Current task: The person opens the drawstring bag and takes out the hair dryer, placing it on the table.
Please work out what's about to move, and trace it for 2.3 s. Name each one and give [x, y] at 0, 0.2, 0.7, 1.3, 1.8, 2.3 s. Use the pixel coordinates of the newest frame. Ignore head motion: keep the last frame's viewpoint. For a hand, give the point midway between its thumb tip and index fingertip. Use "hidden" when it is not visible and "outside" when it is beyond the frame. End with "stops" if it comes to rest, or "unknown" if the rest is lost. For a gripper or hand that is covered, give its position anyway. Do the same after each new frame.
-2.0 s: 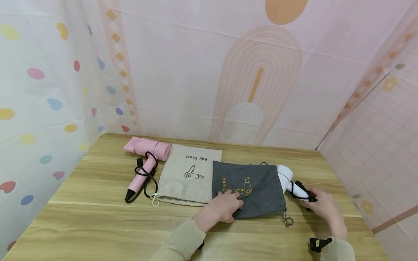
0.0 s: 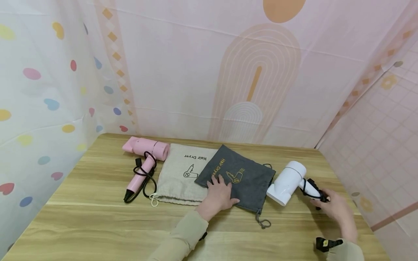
dark gray drawstring bag: [236, 178] [237, 178] [239, 181] [243, 183] [247, 185] [251, 180]
white hair dryer: [296, 181] [299, 177] [300, 172] [300, 169] [300, 167] [300, 165]
left hand: [225, 190] [225, 191] [228, 195] [233, 198] stops
right hand: [303, 194] [306, 192] [305, 189] [301, 187] [300, 188] [299, 183]

